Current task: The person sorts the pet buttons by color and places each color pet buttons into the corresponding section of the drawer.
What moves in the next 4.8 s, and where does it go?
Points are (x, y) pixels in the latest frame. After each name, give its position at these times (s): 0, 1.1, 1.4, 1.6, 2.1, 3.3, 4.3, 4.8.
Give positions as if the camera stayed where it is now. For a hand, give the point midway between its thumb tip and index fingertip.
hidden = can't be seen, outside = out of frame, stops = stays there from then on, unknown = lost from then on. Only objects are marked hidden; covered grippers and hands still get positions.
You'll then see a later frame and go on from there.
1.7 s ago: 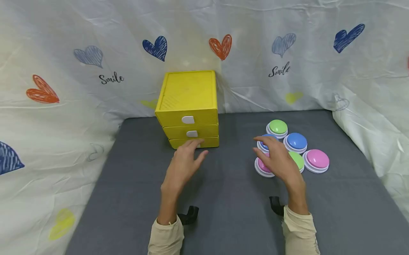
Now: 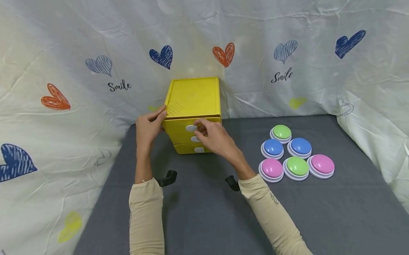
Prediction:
yellow drawer with white handle: (191, 126) (190, 137) (190, 141) stops
pink pet button: (272, 170) (272, 170) (272, 170) (272, 170) (272, 170) (272, 170) (269, 169) (266, 159)
right hand: (183, 130) (180, 152) (179, 159) (179, 161) (192, 158) (252, 157) (251, 165) (250, 154)

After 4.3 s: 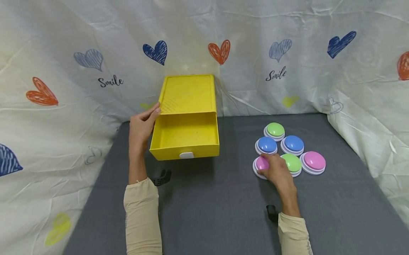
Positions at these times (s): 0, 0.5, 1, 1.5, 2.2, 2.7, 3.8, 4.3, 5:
pink pet button: (264, 166) (262, 156) (246, 136) (208, 126) (177, 134) (170, 139) (173, 141) stops
right hand: (246, 162) (245, 152) (228, 132) (192, 124) (160, 132) (153, 138) (156, 134) (204, 128) (287, 140)

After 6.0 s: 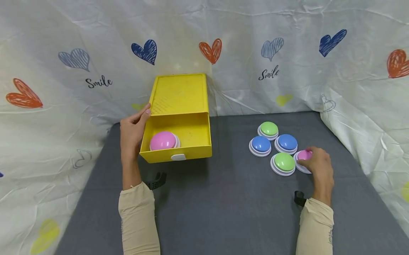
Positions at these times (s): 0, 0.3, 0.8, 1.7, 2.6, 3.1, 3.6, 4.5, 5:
pink pet button: (305, 160) (308, 159) (307, 152) (276, 138) (202, 129) (189, 131) (191, 137) stops
right hand: (287, 155) (291, 153) (291, 145) (258, 131) (187, 124) (172, 128) (175, 136) (173, 132) (167, 157)

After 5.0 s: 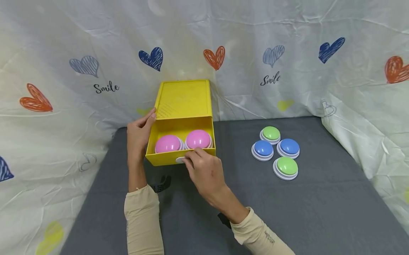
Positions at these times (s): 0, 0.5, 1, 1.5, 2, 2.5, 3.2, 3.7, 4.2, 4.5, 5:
yellow drawer with white handle: (182, 144) (182, 141) (182, 133) (183, 128) stops
yellow drawer with white handle: hidden hidden (185, 143) (185, 143) (185, 143) (186, 140) (185, 147) (186, 155) stops
right hand: (172, 158) (173, 150) (173, 137) (173, 129) (173, 126) (176, 136) (180, 156) (183, 169) (185, 167) (222, 149) (262, 156)

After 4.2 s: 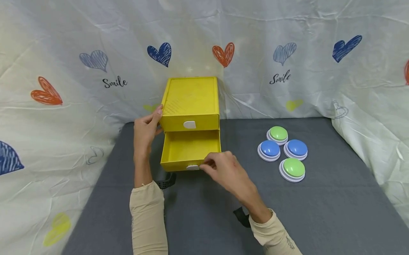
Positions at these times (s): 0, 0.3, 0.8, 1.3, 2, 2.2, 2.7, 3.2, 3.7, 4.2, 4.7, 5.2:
green pet button: (293, 169) (293, 169) (293, 169) (292, 168) (291, 168) (291, 165) (279, 156) (262, 151) (240, 145) (213, 143) (189, 147) (177, 153)
right hand: (190, 165) (229, 149) (268, 156) (273, 162) (274, 163) (274, 160) (263, 151) (246, 146) (224, 140) (197, 140) (172, 144) (161, 153)

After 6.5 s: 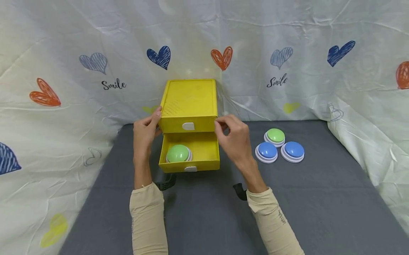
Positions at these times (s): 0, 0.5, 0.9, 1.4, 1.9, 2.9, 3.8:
green pet button: (275, 137) (274, 136) (273, 136) (272, 136) (273, 133) (264, 136) (223, 142)
right hand: (203, 123) (248, 119) (258, 130) (256, 134) (256, 130) (246, 132) (206, 139)

